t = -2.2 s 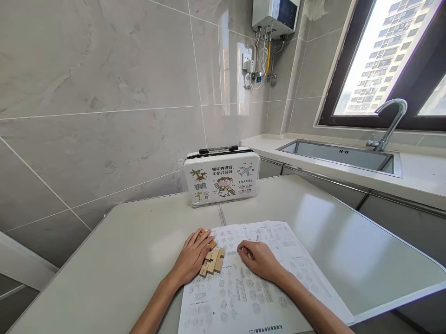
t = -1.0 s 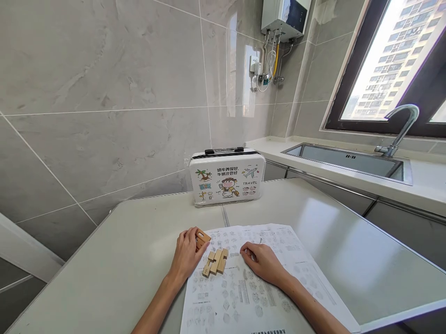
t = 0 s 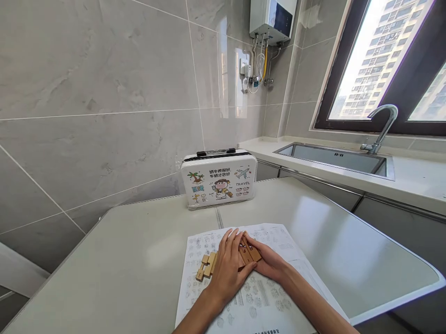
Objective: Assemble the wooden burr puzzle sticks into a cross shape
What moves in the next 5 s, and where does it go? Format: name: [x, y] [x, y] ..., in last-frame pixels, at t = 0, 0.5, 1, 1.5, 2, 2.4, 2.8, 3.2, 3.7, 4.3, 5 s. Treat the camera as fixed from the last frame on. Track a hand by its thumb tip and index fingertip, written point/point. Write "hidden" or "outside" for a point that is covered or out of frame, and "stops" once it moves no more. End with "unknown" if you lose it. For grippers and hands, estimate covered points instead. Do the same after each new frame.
dark notched wooden stick: [241, 255] [237, 248] [239, 239] [243, 246] [242, 248] [242, 249] [242, 250] [241, 249] [240, 249] [234, 238] [235, 240]
dark slotted wooden stick: [247, 252] [246, 246] [247, 240] [247, 239] [245, 243] [244, 246] [246, 249] [247, 250] [249, 249] [243, 232] [245, 235]
dark notched wooden stick: [253, 250] [254, 245] [255, 241] [256, 242] [253, 244] [252, 247] [253, 246] [253, 247] [254, 245] hidden hidden
left hand: [253, 261]/[244, 232] [245, 262]/[236, 233] [243, 249]/[238, 260] [236, 247]/[236, 263] [236, 246]/[237, 261] [236, 246]/[236, 261] [236, 247]/[233, 265] [237, 247]/[234, 265] [238, 246]/[236, 263] [227, 240]/[231, 256] [229, 241]/[230, 255]
right hand: [245, 235]/[236, 238] [247, 232]/[236, 236] [251, 227]/[238, 231] [253, 227]/[241, 231] [252, 228]/[237, 234] [248, 229]/[236, 240] [249, 230]/[237, 233] [250, 230]/[238, 230] [250, 229]/[238, 229] [249, 239]/[243, 231] [250, 245]/[245, 239]

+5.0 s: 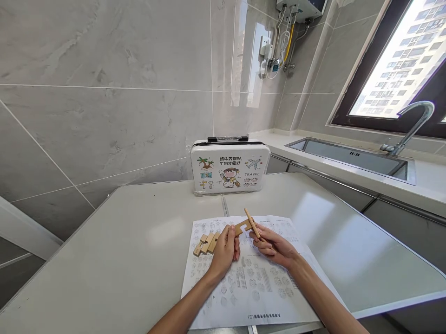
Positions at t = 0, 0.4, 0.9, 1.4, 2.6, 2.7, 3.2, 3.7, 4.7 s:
dark notched wooden stick: [241, 226] [242, 227] [243, 227] [246, 226] [238, 217] [238, 217] [239, 217] [242, 220] [248, 234]
dark slotted wooden stick: [252, 223] [252, 222] [251, 225] [242, 230] [238, 225] [238, 225] [236, 225] [237, 227] [252, 239]
dark notched wooden stick: hidden hidden hidden hidden [264, 231] [259, 230] [251, 228] [250, 231] [249, 242]
left hand: [236, 226]/[235, 240] [237, 227]/[236, 241] [239, 228]/[237, 241] [241, 229]/[242, 240] [240, 228]/[245, 233] [240, 229]/[245, 233] [240, 229]/[246, 232] [244, 231]/[250, 235] [262, 249]/[261, 267]
right hand: [257, 232]/[251, 227] [258, 231]/[255, 227] [257, 233]/[257, 231] [250, 236]/[245, 232] [262, 219]/[262, 228] [261, 221]/[261, 229] [258, 227]/[262, 235] [257, 226]/[259, 235] [254, 228]/[258, 238]

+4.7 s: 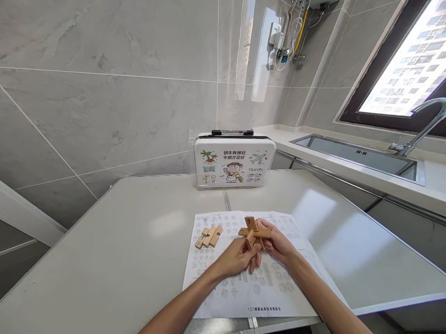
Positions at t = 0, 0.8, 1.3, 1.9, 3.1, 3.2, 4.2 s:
dark notched wooden stick: [251, 228] [270, 207] [280, 211] stops
dark slotted wooden stick: [255, 233] [271, 208] [283, 212] stops
dark notched wooden stick: [252, 237] [271, 209] [281, 213] stops
left hand: [264, 244]/[262, 261] [265, 245]/[265, 253] [265, 246]/[265, 255] [265, 249]/[265, 258] [235, 233]/[229, 222] [236, 233]/[230, 222] [247, 239]/[247, 223]
right hand: [257, 222]/[260, 233] [268, 214]/[270, 212] [277, 212]/[280, 212] [275, 212]/[275, 216] [247, 228]/[248, 232] stops

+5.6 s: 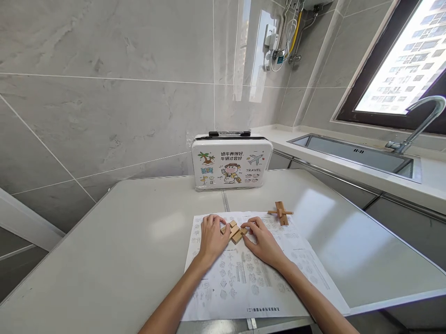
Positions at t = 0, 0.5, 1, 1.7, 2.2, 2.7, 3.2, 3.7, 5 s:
pale notched wooden stick: [240, 235] [237, 233] [242, 229] [246, 228] [248, 230] [244, 220] [250, 227] [246, 237] [249, 238]
pale notched wooden stick: [230, 226] [230, 224] [226, 226] [227, 219] [236, 228] [232, 218] [240, 231] [241, 236] [242, 231]
left hand: [227, 224]/[227, 226] [226, 222]/[223, 227] [231, 225]/[226, 226] [229, 221]/[225, 223] [243, 234]/[240, 227] [233, 217]/[234, 216] [238, 222]/[243, 222] [241, 228]/[247, 227] [257, 250]/[247, 226]
right hand: [246, 235]/[241, 229] [243, 234]/[241, 231] [251, 220]/[253, 235] [255, 219]/[246, 224] [255, 221]/[245, 228] [254, 220]/[248, 218] [258, 217]/[255, 226] [248, 232]/[249, 234] [249, 224]/[248, 231]

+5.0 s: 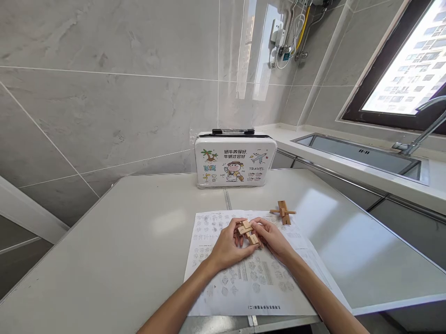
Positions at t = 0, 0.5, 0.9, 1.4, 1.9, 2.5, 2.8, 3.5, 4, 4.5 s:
pale notched wooden stick: [251, 236] [243, 222] [226, 213] [227, 214] [226, 214] [234, 216] [237, 218] [237, 224] stops
pale notched wooden stick: [245, 228] [239, 222] [224, 216] [226, 216] [226, 215] [234, 220] [239, 222] [241, 229] stops
pale notched wooden stick: [234, 235] [234, 235] [234, 235] [236, 237] [241, 227] [248, 221] [248, 221] [245, 225] stops
left hand: [259, 248]/[249, 224] [252, 235]/[241, 217] [235, 217]/[225, 209] [237, 218]/[227, 211] [235, 218]/[225, 210] [245, 228]/[234, 210] [247, 232]/[238, 212] [244, 239]/[245, 216] [246, 243]/[246, 218] [249, 242]/[245, 216]
right hand: [251, 222]/[250, 229] [254, 220]/[248, 223] [244, 235]/[240, 225] [243, 239]/[236, 229] [245, 231]/[242, 226] [250, 224]/[248, 218] [252, 224]/[246, 219] [249, 229]/[244, 222] [249, 230]/[243, 224] [249, 226]/[245, 225]

